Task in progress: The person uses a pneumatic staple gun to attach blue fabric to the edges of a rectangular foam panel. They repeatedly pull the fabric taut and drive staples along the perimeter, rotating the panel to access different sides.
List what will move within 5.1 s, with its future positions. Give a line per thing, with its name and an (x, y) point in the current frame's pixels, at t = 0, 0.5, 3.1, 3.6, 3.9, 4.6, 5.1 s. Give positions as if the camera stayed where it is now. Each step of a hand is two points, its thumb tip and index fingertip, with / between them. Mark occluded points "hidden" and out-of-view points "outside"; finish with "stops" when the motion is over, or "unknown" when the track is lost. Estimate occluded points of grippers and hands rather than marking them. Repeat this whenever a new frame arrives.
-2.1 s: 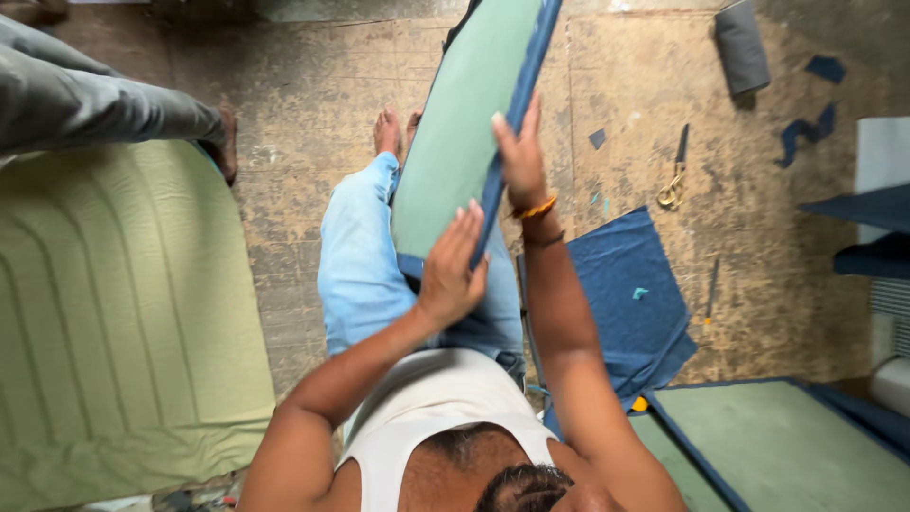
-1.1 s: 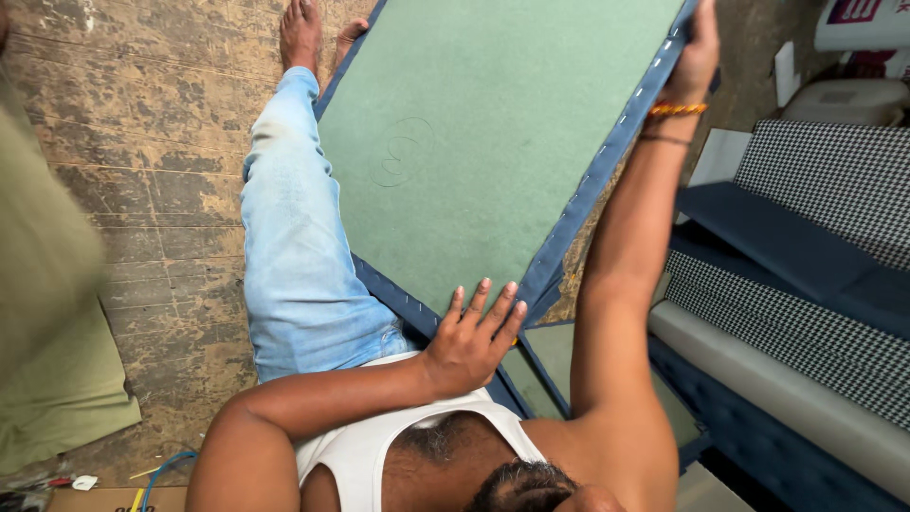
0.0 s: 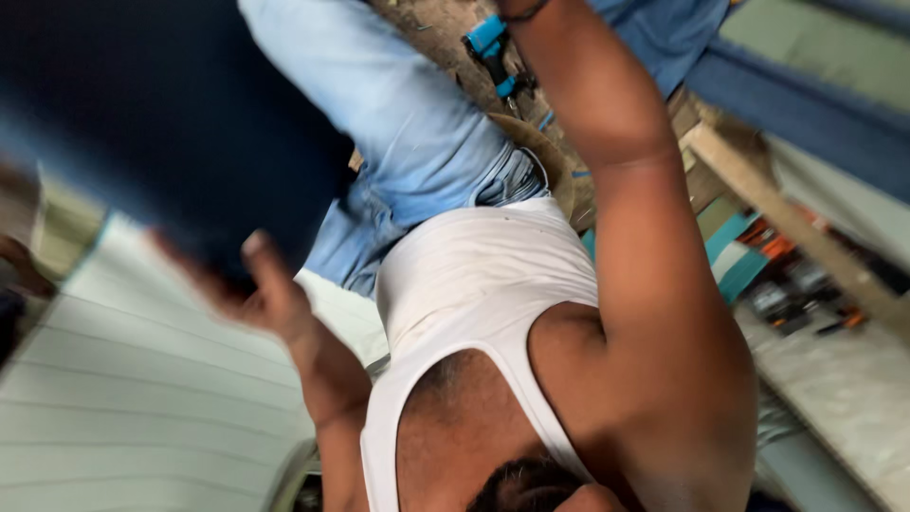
green panel covered in blue fabric: (164, 107) (169, 61) outside outside (178, 21) (166, 19) outside
left hand: (260, 236)/(179, 235) (166, 191)/outside (176, 90)/(44, 25) (191, 99)/(71, 35) (167, 103)/(19, 62) (162, 139)/outside (200, 98)/(61, 51)
right hand: (372, 52)/(334, 2) (581, 59)/(594, 69) unknown

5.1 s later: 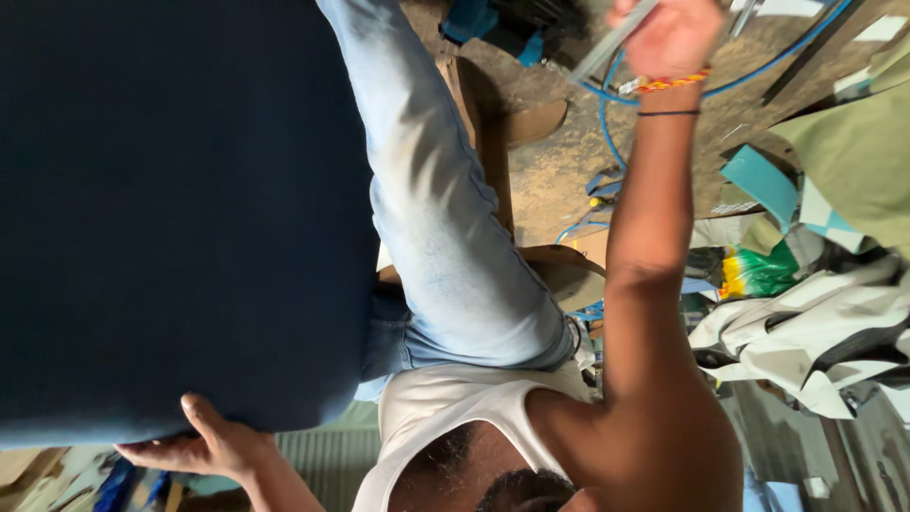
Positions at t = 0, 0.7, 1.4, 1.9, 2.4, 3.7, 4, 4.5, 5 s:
green panel covered in blue fabric: (178, 213) (207, 251) (197, 308) (224, 482) stops
blue pneumatic staple gun: (495, 28) (518, 48) (560, 82) outside outside (363, 485) (363, 462) (365, 452) (373, 430)
strip of metal staples: hidden hidden hidden hidden hidden outside outside (344, 473) (306, 473)
left hand: (192, 399)/(117, 431) (282, 386)/(226, 395) (214, 246)/(122, 256) outside outside (488, 482)/(486, 435) (496, 481)/(490, 421) (504, 467)/(493, 406) (424, 437)/(438, 405)

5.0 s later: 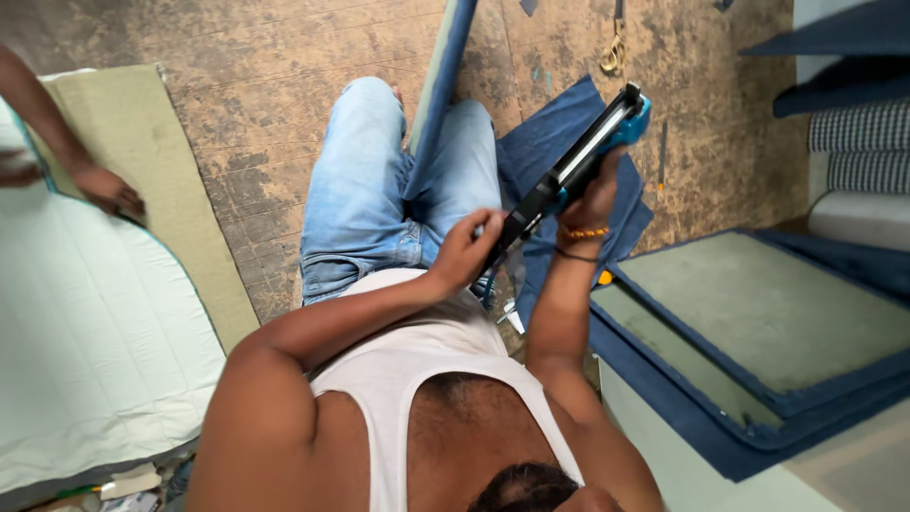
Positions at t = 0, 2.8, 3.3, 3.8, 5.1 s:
green panel covered in blue fabric: (439, 85) (487, 9) (477, 30) (463, 57) (497, 157)
blue pneumatic staple gun: (583, 164) outside outside (719, 20) (594, 224)
left hand: (507, 223)/(513, 223) outside unknown
right hand: (622, 150)/(585, 143) outside outside (684, 56)/(709, 27) (583, 266)/(606, 222)

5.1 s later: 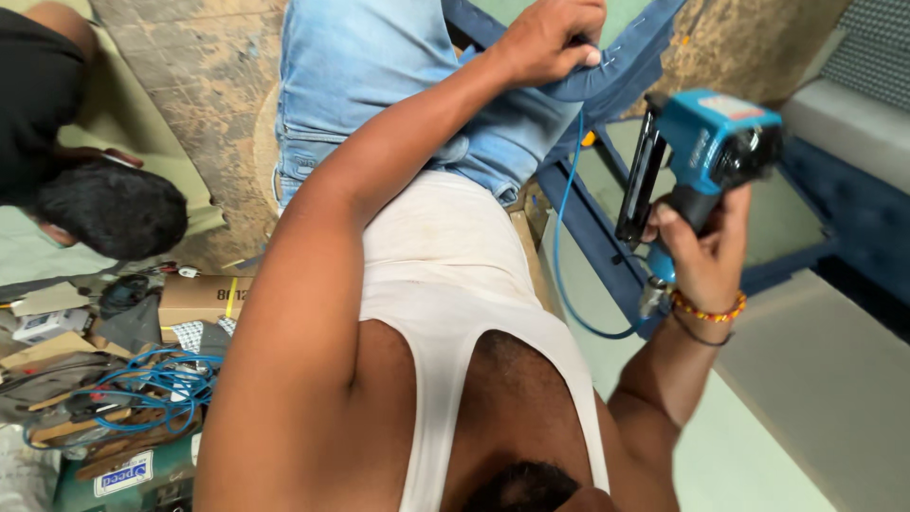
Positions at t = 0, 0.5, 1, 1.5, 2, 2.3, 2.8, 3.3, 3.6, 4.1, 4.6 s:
green panel covered in blue fabric: (604, 21) (517, 42) (530, 45) (625, 19) outside outside outside outside outside outside outside
blue pneumatic staple gun: (697, 164) (635, 106) (629, 107) (753, 149) (618, 201) (549, 200) (511, 151) (521, 77) (534, 26) (509, 19) (494, 14)
left hand: (597, 60)/(583, 40) (620, 52)/(619, 35) (637, 58)/(636, 39) (620, 58)/(608, 39) unknown
right hand: (663, 212)/(709, 164) (616, 139)/(637, 150) (604, 128)/(631, 146) (723, 170)/(746, 153) (604, 209)/(623, 200) (540, 208)/(545, 206) (503, 178)/(515, 178) (511, 105)/(520, 106) (520, 55)/(531, 57) (483, 24)/(508, 34) (459, 1)/(470, 6)

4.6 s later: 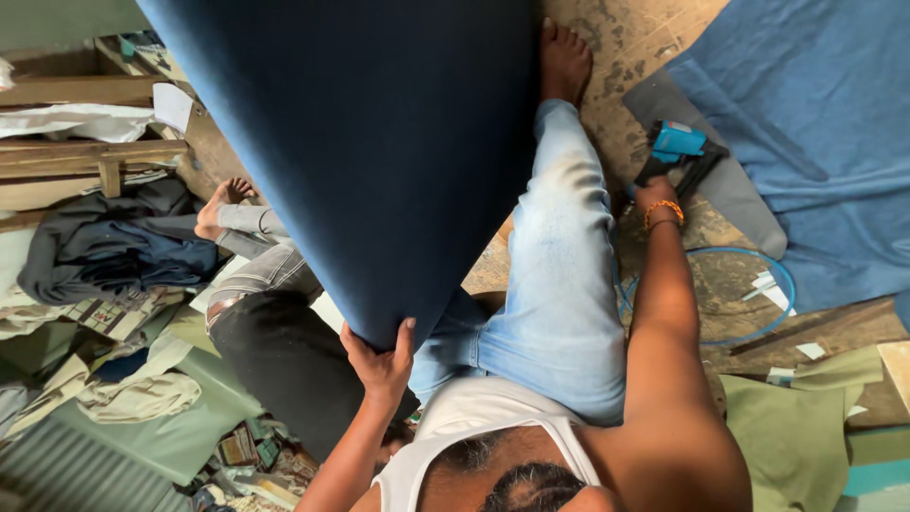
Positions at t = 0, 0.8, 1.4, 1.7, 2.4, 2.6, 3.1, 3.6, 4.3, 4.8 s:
green panel covered in blue fabric: (377, 135) (465, 124) (519, 208) outside (564, 238) (545, 220) (70, 224) (200, 276) (284, 133) (323, 124)
left hand: (409, 320)/(360, 310) (520, 312)/(468, 276) (468, 314)/(420, 279) (345, 186)/(349, 152) (360, 265)/(378, 264) (352, 272)/(368, 270) (38, 317)/(33, 248) (18, 364)/outside (208, 247)/(201, 241) (312, 249)/(306, 246)
right hand: (617, 173)/(645, 160) (454, 244)/(503, 172) outside unknown

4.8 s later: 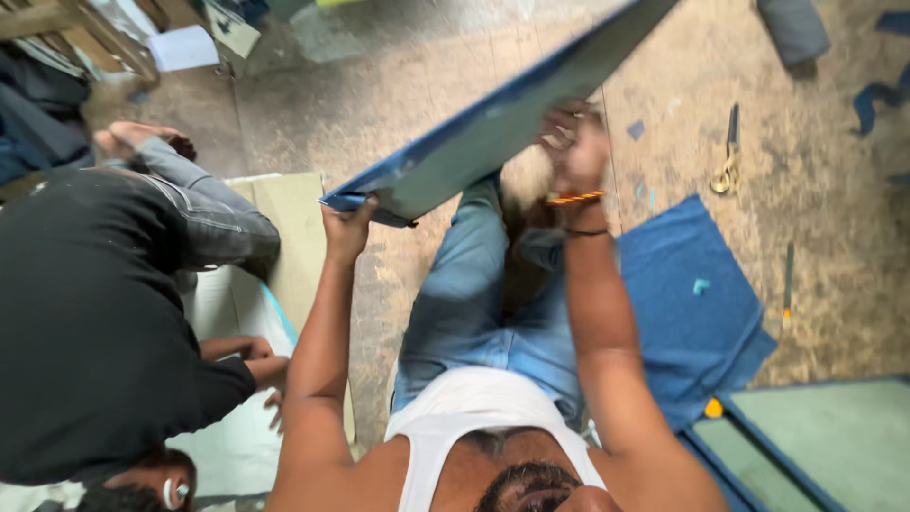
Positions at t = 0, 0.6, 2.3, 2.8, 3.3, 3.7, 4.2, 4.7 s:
green panel covered in blue fabric: (498, 128) (472, 157) hidden (450, 120) (463, 111) (473, 103) (491, 94) (527, 108)
blue pneumatic staple gun: hidden hidden (576, 306) (626, 244) (556, 101) (530, 95) (606, 88) (656, 38)
left hand: (376, 198)/(370, 193) (369, 237)/(375, 215) unknown
right hand: (601, 100)/(578, 97) (508, 101)/(496, 119) (552, 286)/(567, 301) (607, 247)/(615, 249) (532, 130)/(550, 114) (514, 131)/(521, 118) (560, 103)/(578, 103) (614, 17)/(639, 18)

